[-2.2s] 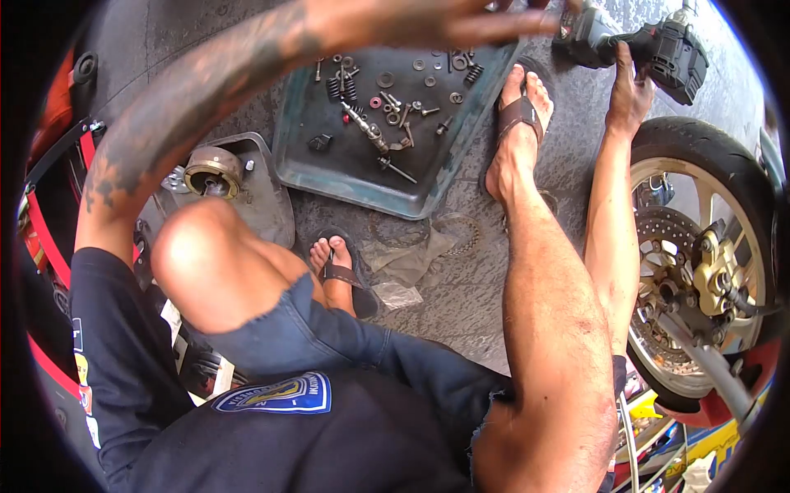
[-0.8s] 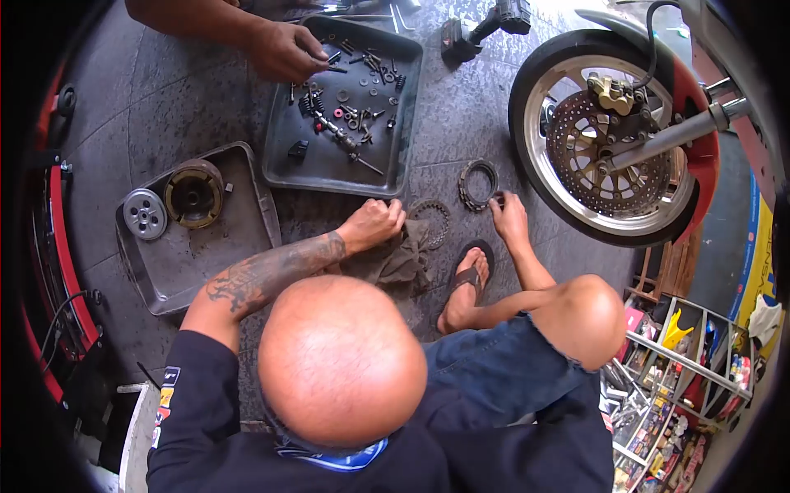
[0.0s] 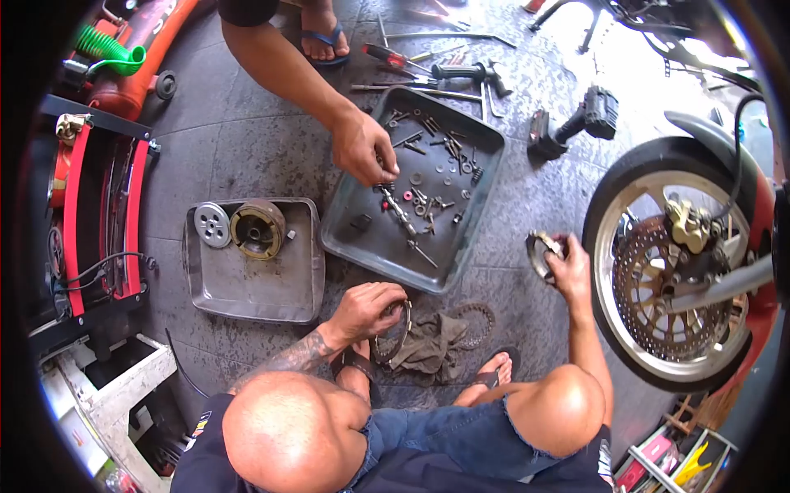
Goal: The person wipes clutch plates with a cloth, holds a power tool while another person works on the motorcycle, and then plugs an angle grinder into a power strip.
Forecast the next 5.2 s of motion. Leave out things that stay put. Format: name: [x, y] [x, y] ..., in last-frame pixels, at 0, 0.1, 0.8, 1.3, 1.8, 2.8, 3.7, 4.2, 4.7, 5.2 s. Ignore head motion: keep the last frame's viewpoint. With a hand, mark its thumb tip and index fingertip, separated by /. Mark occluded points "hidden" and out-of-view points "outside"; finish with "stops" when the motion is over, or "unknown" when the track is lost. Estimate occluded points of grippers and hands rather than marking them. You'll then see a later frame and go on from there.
stack of dark clutch friction rings: [544, 256] [537, 213] [437, 66] [437, 75] stops
black clutch friction ring: [391, 333] [395, 332] [420, 331] [412, 296] [425, 301] [390, 315] [467, 219] [518, 266] [444, 53] hidden
toothed steel clutch plate: hidden hidden hidden hidden [420, 308] [394, 318] [375, 318] [378, 323] [383, 322] [378, 318]
left hand: [399, 310]/[404, 297] [401, 309]/[405, 295] [418, 313]/[420, 299] [400, 275]/[402, 259] [413, 287]/[424, 272] [387, 340]/[384, 333] [348, 330]/[353, 321] [352, 327]/[358, 323] stops
right hand: [552, 251]/[557, 236] [547, 210]/[551, 190] [449, 57]/[463, 56] [467, 111]/[470, 113] [437, 317]/[435, 306] [397, 351]/[403, 339] [508, 224]/[498, 221] [548, 244]/[540, 252] [472, 47]/[478, 47] [485, 117]/[492, 115]

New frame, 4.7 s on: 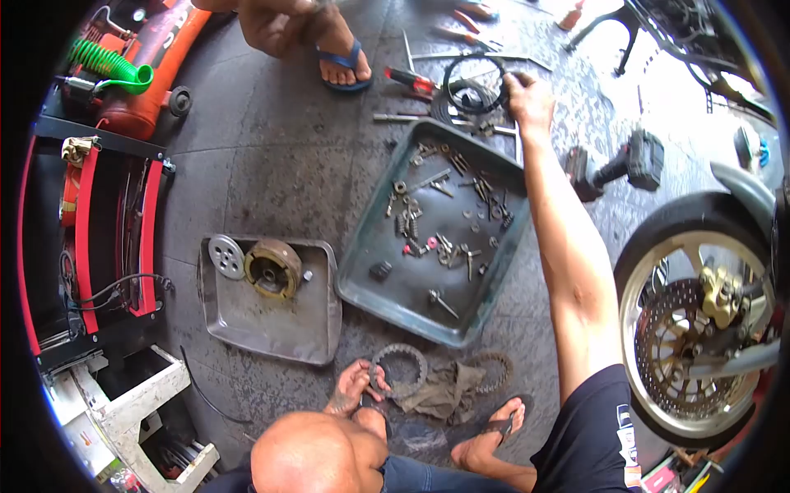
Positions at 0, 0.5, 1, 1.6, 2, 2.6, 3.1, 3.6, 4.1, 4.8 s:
toothed steel clutch plate: [399, 370] [395, 365] [398, 367] [329, 374] [293, 375] [236, 373] [220, 414] [236, 424] [249, 435] [256, 454]
dirty olive-grey cloth: [442, 393] [442, 393] [419, 404] [352, 361] [288, 371] [265, 354] [265, 390] [278, 417] [286, 414] [274, 415]
left hand: [370, 375]/[378, 370] [369, 371]/[375, 369] [367, 370]/[375, 364] [292, 367]/[301, 369] [227, 352]/[246, 353] [241, 359]/[234, 334] [223, 378]/[212, 351] [278, 400]/[255, 372] [280, 402]/[261, 385] [242, 384]/[248, 377]
right hand: [508, 77]/[514, 76] [521, 164]/[528, 160] [443, 416]/[443, 400] [381, 330]/[382, 320] [287, 363]/[295, 338] [280, 359]/[271, 325] [300, 343]/[284, 332] [279, 366]/[281, 362] [288, 377]/[294, 374] [299, 385]/[303, 392]

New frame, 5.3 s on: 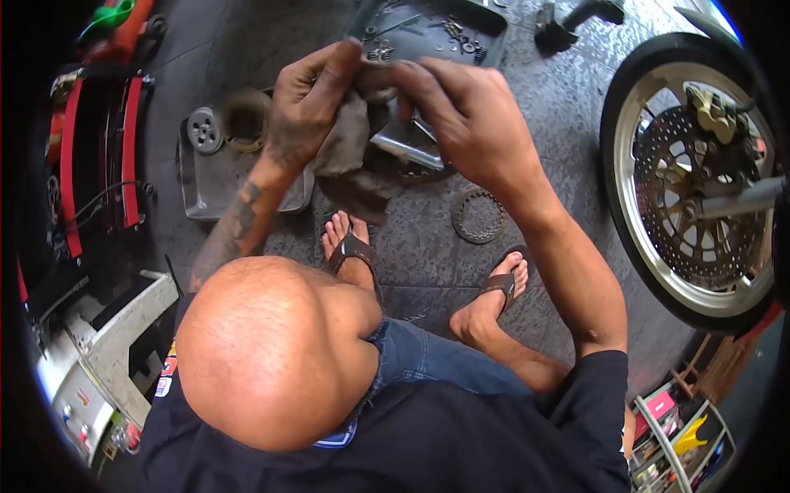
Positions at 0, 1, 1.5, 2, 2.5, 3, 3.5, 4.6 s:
toothed steel clutch plate: [407, 126] [475, 215] [466, 217] [319, 23] [314, 19] [322, 15] stops
dirty olive-grey cloth: [354, 148] [440, 273] [447, 265] [400, 226] [357, 222] [372, 232] [330, 133] [252, 169]
left hand: [351, 53]/[371, 71] [382, 257]/[388, 261] [378, 230]/[373, 208] [374, 208]/[389, 201] [331, 181]/[363, 182] [347, 189]/[373, 195] [264, 124]/[286, 114] [236, 282]/[269, 274]
right hand: [401, 72]/[404, 98] [489, 203]/[495, 185] [487, 227]/[491, 212] [321, 24]/[346, 13] [324, 19]/[324, 13] [341, 22]/[334, 17] [332, 126]/[319, 69] [304, 148]/[322, 142]

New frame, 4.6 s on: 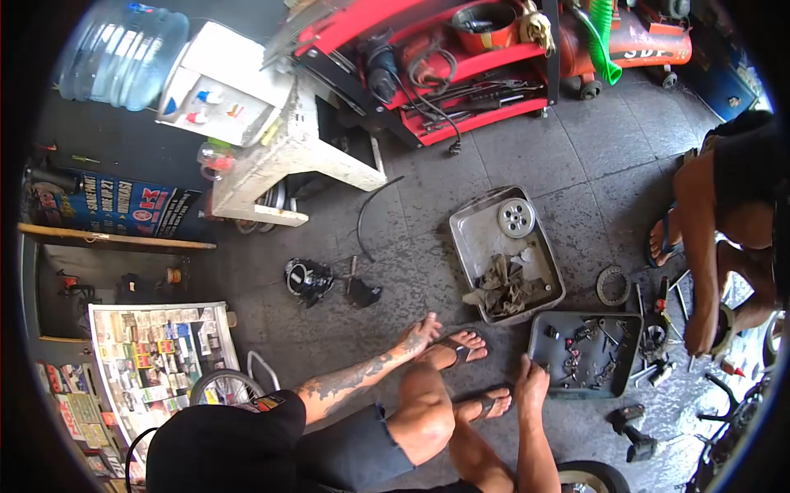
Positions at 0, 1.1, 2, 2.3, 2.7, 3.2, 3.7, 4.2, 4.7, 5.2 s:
blue corded angle grinder: [380, 70] hidden [398, 62] [397, 75] [385, 159] [400, 240] [375, 264] [339, 242] [359, 261] [245, 265]
coiled black cable: [431, 68] [431, 68] [459, 63] stops
left hand: [432, 312]/[439, 322] [386, 71]/[382, 74] [396, 45]/[390, 51] [389, 72]/[387, 80] [357, 173]/[357, 147] [292, 282]/[344, 198] [243, 302]/[312, 243] [238, 298]/[273, 224] [187, 292]/[235, 278] [207, 251]/[248, 214]
right hand: [522, 362]/[526, 365] [436, 84]/[468, 101] [473, 68]/[483, 80] [486, 58]/[507, 65] [417, 140]/[431, 154] [337, 254]/[376, 246] [312, 269]/[376, 279] [285, 238]/[339, 261] [278, 272]/[329, 270] [146, 310]/[229, 292]

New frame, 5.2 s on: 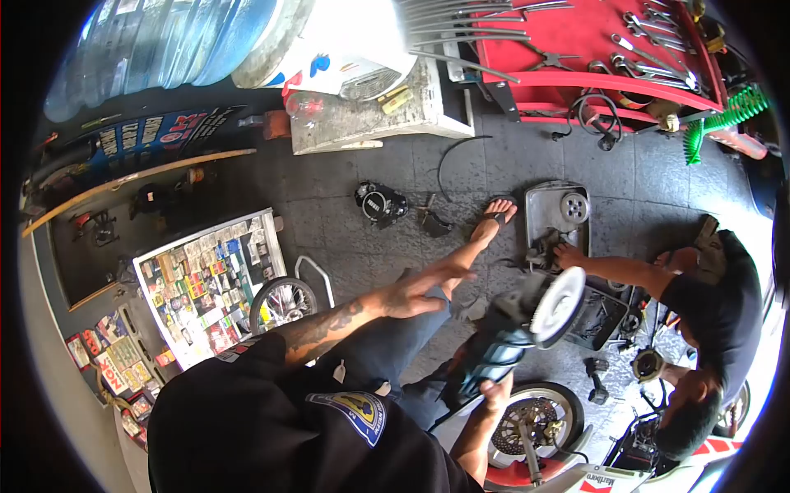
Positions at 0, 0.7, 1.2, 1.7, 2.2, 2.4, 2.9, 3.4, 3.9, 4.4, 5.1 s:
blue corded angle grinder: [509, 339] [363, 367] [298, 359] [213, 318] [190, 298] [178, 299] [193, 316] [247, 326] [249, 343] [247, 320] [213, 236]
left hand: [443, 305]/[469, 274] [339, 369]/[381, 334] [273, 366]/[288, 332] [192, 313]/[208, 302] [175, 298]/[183, 286] [162, 300]/[169, 285] [182, 318]/[192, 305] [236, 311]/[249, 315] [232, 334]/[262, 339] [233, 314]/[258, 318] [203, 232]/[218, 228]
right hand: [482, 384]/[481, 340] [382, 387]/[390, 359] [360, 380]/[363, 371] [391, 372]/[397, 369] [470, 453]/[472, 451] [480, 492]/[486, 488] [326, 425]/[338, 415] [269, 357]/[271, 348] [267, 314]/[276, 314] [247, 276]/[258, 278] [240, 160]/[246, 161]

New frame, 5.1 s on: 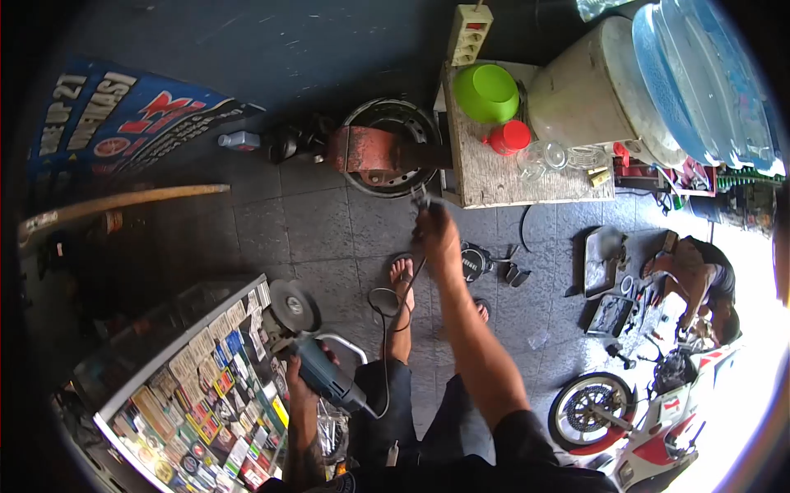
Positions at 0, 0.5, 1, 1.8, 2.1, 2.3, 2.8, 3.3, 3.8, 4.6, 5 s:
blue corded angle grinder: [316, 360] [289, 337] [283, 321] [274, 329] [272, 328] [275, 328] [277, 324] [276, 327] [273, 328] [284, 325] [288, 330]
cream power strip: [469, 35] [469, 35] [469, 35] [469, 35] [469, 35] [469, 35] [469, 35] [469, 35] [469, 35] [461, 62] [474, 26]
left hand: [290, 358]/[312, 341] [265, 332]/[294, 328] [257, 314]/[285, 310] [247, 316]/[270, 311] [246, 315]/[272, 313] [249, 313]/[277, 312] [253, 310]/[279, 308] [250, 317]/[277, 313] [249, 321]/[272, 314] [256, 318]/[279, 310] [261, 322]/[282, 315]
right hand: [423, 210]/[423, 211] [462, 67]/[471, 86] [461, 53]/[475, 67] [462, 57]/[470, 61] [460, 57]/[467, 60] [464, 57]/[472, 60] [465, 52]/[470, 59] [460, 50]/[470, 61] [462, 50]/[467, 68] [448, 94]/[447, 107] [458, 57]/[452, 71]

